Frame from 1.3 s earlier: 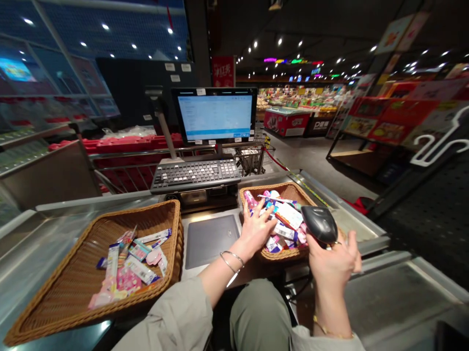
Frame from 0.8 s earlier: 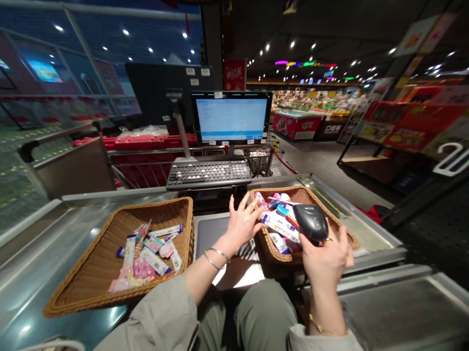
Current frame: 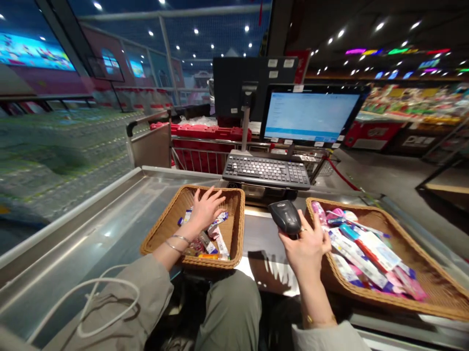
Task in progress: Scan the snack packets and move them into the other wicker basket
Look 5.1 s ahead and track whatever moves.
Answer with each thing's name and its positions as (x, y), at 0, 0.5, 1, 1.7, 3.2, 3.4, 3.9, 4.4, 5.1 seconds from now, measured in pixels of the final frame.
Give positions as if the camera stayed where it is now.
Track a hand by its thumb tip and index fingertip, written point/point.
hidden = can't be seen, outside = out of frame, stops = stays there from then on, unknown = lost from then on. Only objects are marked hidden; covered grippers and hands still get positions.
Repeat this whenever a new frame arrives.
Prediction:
black barcode scanner: (286, 216) (272, 218) (267, 218) (271, 220) (267, 222) stops
white and blue snack stick packet: (207, 242) (207, 242) (207, 242) hidden (246, 200) (249, 199) (251, 200) stops
left hand: (223, 208)/(226, 199) (204, 217)/(211, 211) (200, 241)/(207, 239) unknown
right hand: (284, 227)/(288, 220) (271, 227)/(273, 222) (265, 228)/(268, 224) (269, 229)/(272, 224) (269, 232)/(271, 226) (269, 233)/(271, 228) stops

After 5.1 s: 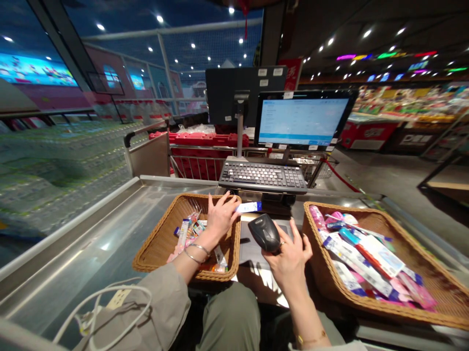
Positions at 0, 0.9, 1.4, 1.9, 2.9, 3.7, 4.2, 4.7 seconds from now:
black barcode scanner: (265, 233) (283, 234) (326, 236) (378, 247) (418, 267) (321, 230) (272, 221) (261, 223)
white and blue snack stick packet: (248, 208) (258, 205) (288, 208) (315, 217) (356, 260) stops
left hand: (239, 211)/(242, 204) (249, 210)/(250, 202) (279, 212)/(280, 203) (308, 217)/(309, 210) (341, 223)/(359, 220) (256, 219)/(259, 208) (210, 226)/(216, 219) unknown
right hand: (267, 244)/(267, 237) (285, 245)/(287, 235) (320, 245)/(328, 236) (362, 253)/(375, 255) (395, 268)/(411, 276) (316, 241)/(322, 236) (272, 232)/(275, 227) (260, 231)/(263, 225)

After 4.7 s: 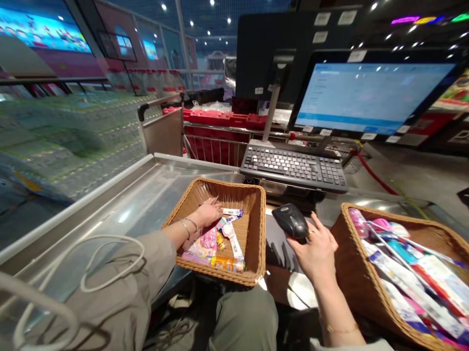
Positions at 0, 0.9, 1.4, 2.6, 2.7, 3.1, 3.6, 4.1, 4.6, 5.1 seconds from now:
black barcode scanner: (291, 221) (285, 219) (289, 217) (276, 221) (276, 221) (274, 220) (276, 219) (340, 225) outside outside
teal and pink striped snack packet: hidden (237, 223) (237, 225) (262, 195) (263, 195) (262, 194) (266, 193) (306, 196) (397, 219) (441, 247)
right hand: (290, 232)/(293, 224) (286, 230)/(288, 222) (288, 229)/(290, 221) (278, 234)/(280, 223) (278, 233)/(279, 223) (277, 231)/(277, 222) (280, 231)/(280, 220) (337, 239)/(345, 228) (468, 277)/(466, 275) outside

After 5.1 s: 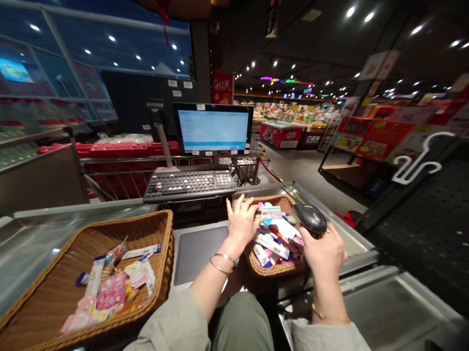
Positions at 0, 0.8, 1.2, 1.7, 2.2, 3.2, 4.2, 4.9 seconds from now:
black barcode scanner: (311, 217) (315, 219) (302, 217) (238, 215) (208, 229) (213, 229) (218, 228) (213, 227)
cream and pink lollipop-shaped packet: (136, 273) (136, 273) (136, 273) (136, 273) (136, 273) (151, 266) (148, 256) (158, 223)
left hand: (261, 220)/(259, 208) (272, 214)/(271, 201) (248, 226)/(248, 211) (151, 236)/(153, 225) (130, 271)/(140, 266) (153, 274)/(149, 263) (145, 263)/(144, 255) (154, 231)/(157, 218)
right hand: (301, 226)/(308, 228) (306, 226)/(312, 229) (294, 225)/(300, 225) (233, 229)/(240, 224) (207, 240)/(212, 234) (211, 239)/(217, 232) (216, 240)/(221, 232) (213, 239)/(217, 227)

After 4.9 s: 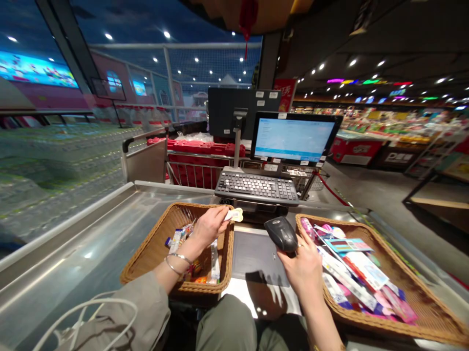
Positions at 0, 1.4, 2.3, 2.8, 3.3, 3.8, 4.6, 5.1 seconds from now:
black barcode scanner: (281, 234) (280, 236) (282, 238) (305, 240) (345, 244) (408, 263) (465, 298) (451, 293)
cream and pink lollipop-shaped packet: (235, 214) (264, 216) (267, 216) (279, 218) (310, 223) (346, 237) (396, 272) (375, 267)
left hand: (226, 220)/(230, 209) (255, 219)/(260, 208) (258, 218)/(261, 209) (269, 221)/(273, 210) (294, 225)/(299, 214) (327, 241)/(329, 229) (374, 264)/(378, 258) (356, 258)/(367, 247)
right hand: (282, 246)/(285, 236) (284, 251)/(283, 242) (286, 253)/(285, 244) (305, 253)/(307, 245) (340, 256)/(342, 253) (395, 270)/(399, 273) (442, 297)/(448, 307) (431, 294)/(439, 301)

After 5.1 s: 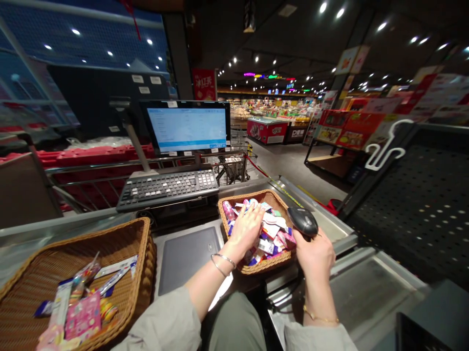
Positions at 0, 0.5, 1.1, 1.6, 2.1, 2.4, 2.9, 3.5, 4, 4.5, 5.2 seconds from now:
black barcode scanner: (303, 221) (267, 216) (212, 222) (198, 229) (198, 232) (200, 232) (203, 232) (203, 232) (199, 232) (193, 235) (185, 239)
wide pink snack pouch: (83, 317) (83, 317) (83, 317) (83, 317) (83, 317) (86, 319) (115, 291) (118, 290) (116, 263) (118, 246) (147, 230)
left hand: (259, 222)/(264, 210) (213, 237)/(214, 217) (129, 264)/(131, 244) (87, 295)/(110, 272) (86, 327)/(94, 304) (86, 326)/(98, 301) (125, 291)/(123, 275) (119, 310)/(110, 301) (117, 278)/(117, 256) (118, 255)/(123, 235) (143, 236)/(151, 220)
right hand: (294, 228)/(300, 229) (258, 227)/(266, 221) (209, 235)/(216, 227) (196, 242)/(204, 232) (195, 243)/(204, 234) (197, 243)/(205, 235) (199, 242)/(207, 235) (201, 243)/(207, 236) (197, 244)/(204, 234) (192, 247)/(197, 236) (186, 252)/(189, 240)

